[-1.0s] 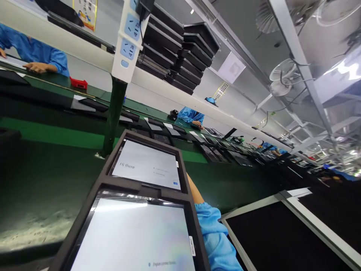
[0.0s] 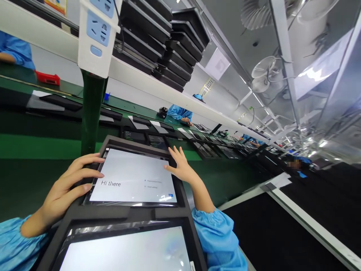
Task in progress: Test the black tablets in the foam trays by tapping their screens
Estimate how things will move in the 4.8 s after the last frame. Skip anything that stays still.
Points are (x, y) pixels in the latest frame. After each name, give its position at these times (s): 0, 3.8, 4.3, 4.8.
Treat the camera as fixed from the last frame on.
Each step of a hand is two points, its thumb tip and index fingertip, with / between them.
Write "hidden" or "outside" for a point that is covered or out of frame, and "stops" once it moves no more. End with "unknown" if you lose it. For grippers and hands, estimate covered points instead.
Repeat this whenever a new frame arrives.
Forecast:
black foam tray holding two tablets: (131, 215) (131, 215) (132, 214) (196, 205)
right hand: (165, 167)/(168, 147) (196, 243)/(192, 213) (184, 212)/(177, 197) (241, 226)/(234, 210)

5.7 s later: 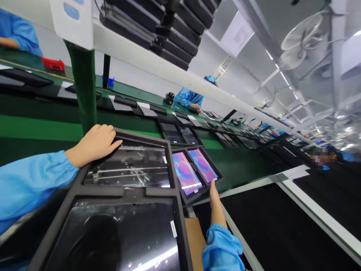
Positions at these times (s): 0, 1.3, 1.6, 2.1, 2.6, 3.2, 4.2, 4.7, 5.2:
left hand: (121, 141)/(111, 140) (117, 138)/(117, 135) (116, 137)/(118, 133) stops

